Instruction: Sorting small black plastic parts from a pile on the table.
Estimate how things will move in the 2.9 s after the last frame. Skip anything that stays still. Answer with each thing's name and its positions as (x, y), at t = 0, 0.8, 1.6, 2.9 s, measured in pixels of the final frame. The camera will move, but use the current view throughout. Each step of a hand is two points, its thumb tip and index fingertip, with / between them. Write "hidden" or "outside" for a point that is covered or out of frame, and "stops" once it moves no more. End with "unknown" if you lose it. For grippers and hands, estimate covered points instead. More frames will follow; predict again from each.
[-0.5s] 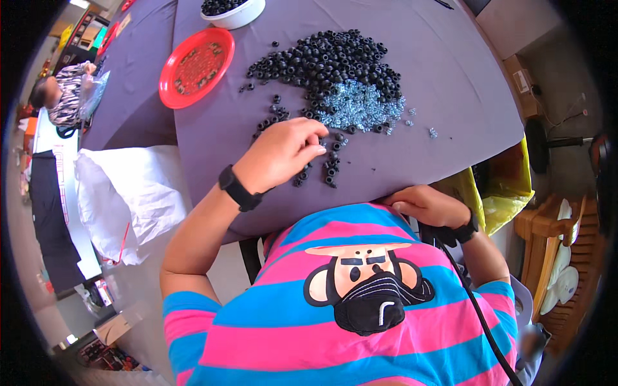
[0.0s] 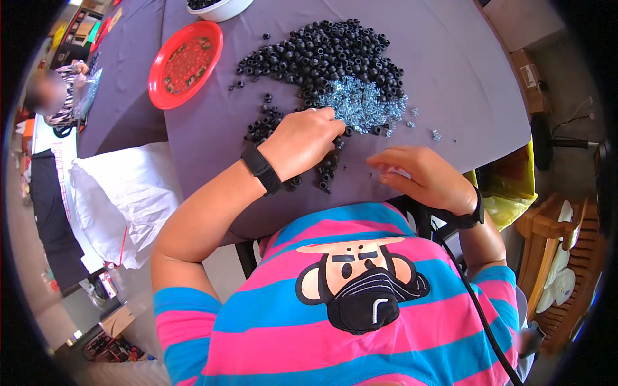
black plastic bead: hidden (284, 163) (330, 134) hidden
left hand: (329, 145)/(334, 135) (279, 167)/(286, 161) (332, 140)/(336, 132) (326, 134)/(327, 142)
right hand: (388, 179)/(375, 163) (351, 152)/(348, 145) (345, 137)/(344, 133) (346, 130)/(341, 123)

